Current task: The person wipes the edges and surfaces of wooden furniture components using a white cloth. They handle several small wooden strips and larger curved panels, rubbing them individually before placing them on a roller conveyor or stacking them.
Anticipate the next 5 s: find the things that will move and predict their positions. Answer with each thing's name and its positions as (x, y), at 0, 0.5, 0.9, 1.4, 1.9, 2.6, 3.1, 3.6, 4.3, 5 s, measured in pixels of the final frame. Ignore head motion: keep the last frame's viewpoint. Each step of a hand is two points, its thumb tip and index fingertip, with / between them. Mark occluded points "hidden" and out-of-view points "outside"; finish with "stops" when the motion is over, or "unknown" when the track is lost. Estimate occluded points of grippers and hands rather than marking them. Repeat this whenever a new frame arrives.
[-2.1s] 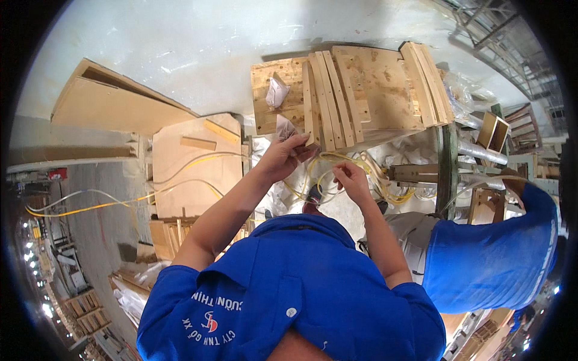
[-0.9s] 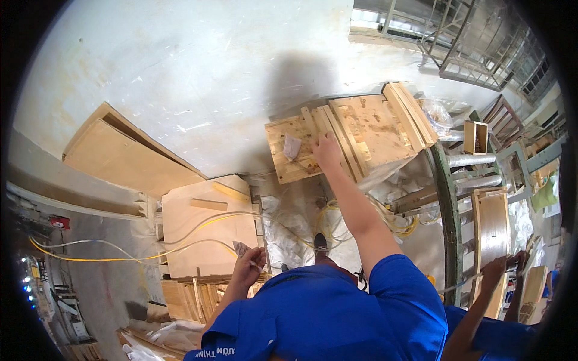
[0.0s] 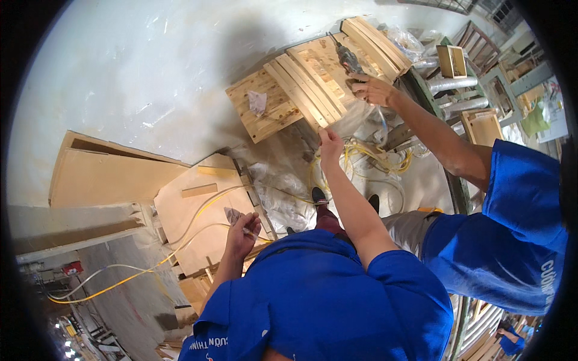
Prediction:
white cloth: (234, 216) (229, 226) (234, 221) (240, 199) (261, 177) (292, 157) (286, 158) (303, 141) (310, 119) (309, 128)
curved wooden strip: (294, 96) (288, 99) (281, 100) stops
curved wooden strip: (304, 90) (304, 90) (293, 95) stops
left hand: (246, 216)/(250, 215) (243, 226)/(246, 225) (249, 219)/(253, 220) (259, 196)/(258, 203) (272, 188)/(273, 189) (292, 172)/(294, 172) (288, 178)/(297, 183) (306, 159)/(305, 158) (260, 242)/(260, 247) (264, 231)/(268, 235)
right hand: (318, 128)/(320, 128) (313, 126)/(314, 130) (323, 120)/(316, 137) (332, 110)/(337, 107) (304, 116)/(306, 110) (302, 172)/(290, 164) (296, 166)/(283, 164) (310, 150)/(295, 141) (314, 113)/(306, 114) (311, 123)/(307, 122)

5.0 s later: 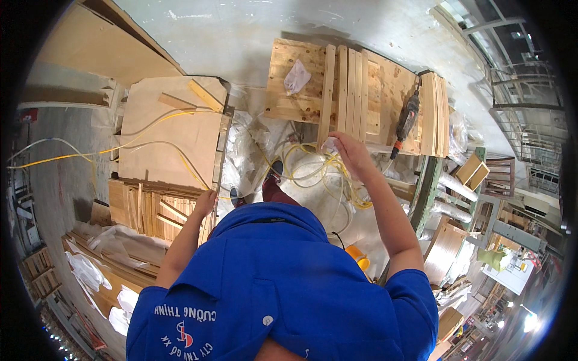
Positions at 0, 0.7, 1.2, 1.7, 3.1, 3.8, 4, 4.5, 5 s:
white cloth: (331, 143) (338, 70) (347, 45) (352, 61) (361, 54) (359, 99) (359, 128) (371, 114) (364, 55)
left hand: (216, 190)/(218, 195) (216, 195)/(219, 200) (215, 197)/(219, 202) (213, 196)/(216, 200) (209, 198)/(212, 202) (202, 199)/(205, 203) (198, 202)/(200, 206) (201, 199)/(202, 204) (209, 199)/(212, 201)
right hand: (336, 142)/(333, 135) (341, 68)/(339, 65) (349, 43)/(348, 40) (356, 58)/(353, 57) (365, 51)/(364, 50) (365, 97)/(363, 95) (364, 128)/(362, 123) (379, 113)/(377, 106) (369, 52)/(368, 51)

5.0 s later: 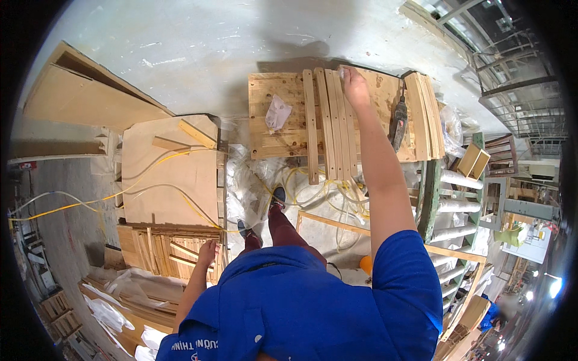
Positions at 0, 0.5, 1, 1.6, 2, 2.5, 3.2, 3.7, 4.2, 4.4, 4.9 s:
white cloth: (342, 72) (348, 106) (355, 171) (356, 73) (350, 78) (358, 129) (357, 212) (301, 212) (263, 203) (250, 205) (226, 203)
curved wooden strip: (343, 124) (343, 124) (343, 124) (343, 124) (343, 124) (343, 124) (343, 124) (343, 124) (346, 128) (350, 129) (399, 199)
left hand: (216, 238)/(219, 240) (212, 238)/(214, 241) (204, 245)/(207, 249) (215, 234)/(218, 237) (216, 240)/(219, 243) (209, 237)/(213, 241) (230, 244)/(230, 241) (307, 227)/(309, 221) (274, 211)/(275, 200) (259, 213)/(261, 203) (236, 213)/(238, 205)
right hand: (346, 68)/(345, 67) (352, 103)/(351, 101) (360, 171)/(358, 165) (357, 70)/(356, 69) (354, 74)/(353, 74) (363, 126)/(362, 126) (358, 209)/(352, 207) (320, 208)/(313, 199) (334, 173)/(338, 163) (338, 173)/(344, 166) (429, 221)/(428, 213)

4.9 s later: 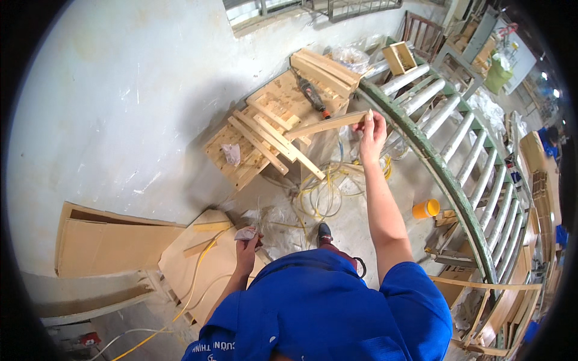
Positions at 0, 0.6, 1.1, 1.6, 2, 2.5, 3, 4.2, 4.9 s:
white cloth: (246, 233) (244, 239) (275, 231) (263, 269) (270, 291) (267, 286) (269, 283) (205, 252) (199, 255)
curved wooden strip: (292, 149) (292, 149) (292, 149) (292, 149) (292, 149) (287, 212) (272, 210) (294, 107) (283, 102)
curved wooden strip: (329, 124) (352, 143) (315, 174) (272, 243) (255, 266) (256, 262) (256, 257) (199, 215) (190, 217)
left hand: (257, 234)/(256, 228) (259, 245)/(256, 242) (282, 225)/(297, 223) (269, 267)/(281, 263) (271, 288)/(274, 281) (267, 287)/(274, 283) (270, 282)/(275, 277) (209, 243)/(212, 232) (201, 241)/(203, 230)
right hand: (370, 115)/(368, 113) (365, 80)/(358, 86) (326, 105)/(310, 106) (308, 209)/(306, 213) (315, 214)/(315, 214) (310, 205)/(312, 202) (297, 204)/(298, 201) (297, 99)/(300, 101) (279, 92)/(280, 87)

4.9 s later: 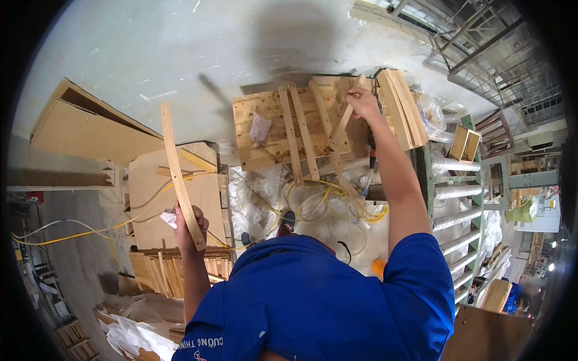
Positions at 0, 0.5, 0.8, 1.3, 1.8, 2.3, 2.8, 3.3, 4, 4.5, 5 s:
white cloth: (169, 218) (172, 201) (172, 203) (194, 212) (193, 238) (201, 214) (227, 209) (227, 215) (227, 205) (225, 205) (268, 222)
curved wooden strip: (347, 115) (360, 100) (350, 93) (340, 122) stops
curved wooden strip: (178, 179) (184, 164) (182, 167) (206, 183) (228, 215) (354, 225) (396, 154) (390, 150) (379, 168) (369, 196) (375, 241)
left hand: (177, 207)/(185, 193) (180, 193)/(190, 179) (180, 197)/(188, 187) (200, 204)/(211, 207) (203, 234)/(211, 235) (213, 210)/(215, 212) (238, 205)/(239, 208) (239, 211)/(240, 214) (238, 203)/(240, 206) (237, 203)/(238, 209) (281, 228)/(280, 235)
right hand: (349, 97)/(353, 91) (374, 100)/(376, 95) (357, 113)/(367, 112) (264, 178)/(257, 177) (230, 220)/(227, 225) (351, 233)/(354, 223) (395, 154)/(398, 151) (390, 149)/(394, 145) (374, 175)/(378, 169) (366, 213)/(370, 201) (371, 263)/(376, 243)

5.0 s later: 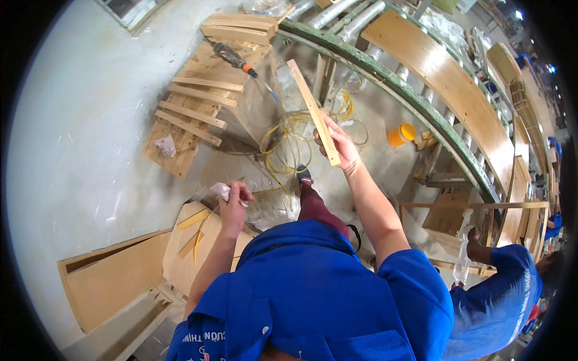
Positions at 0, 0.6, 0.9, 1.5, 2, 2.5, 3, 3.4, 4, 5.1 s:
white cloth: (221, 190) (191, 246) (183, 242) (190, 222) (188, 230) (178, 247) (193, 271) (191, 260) (193, 226) (168, 88)
curved wooden strip: (313, 111) (291, 77) (284, 76) (281, 91) (319, 56) (270, 32) (200, 111) (195, 102) (178, 108) (178, 108)
left hand: (234, 184)/(243, 189) (199, 234)/(203, 235) (188, 231)/(194, 231) (195, 215)/(202, 214) (192, 221)/(199, 220) (180, 236)/(185, 235) (194, 257)/(198, 254) (192, 249)/(196, 246) (197, 218)/(204, 218) (237, 235)/(240, 236)
right hand: (331, 127)/(321, 113) (291, 88)/(294, 79) (281, 84)/(285, 76) (281, 106)/(283, 96) (310, 88)/(318, 71) (285, 77)/(283, 55) (215, 108)/(211, 106) (203, 103)/(207, 100) (195, 137)/(194, 137) (165, 84)/(166, 83)

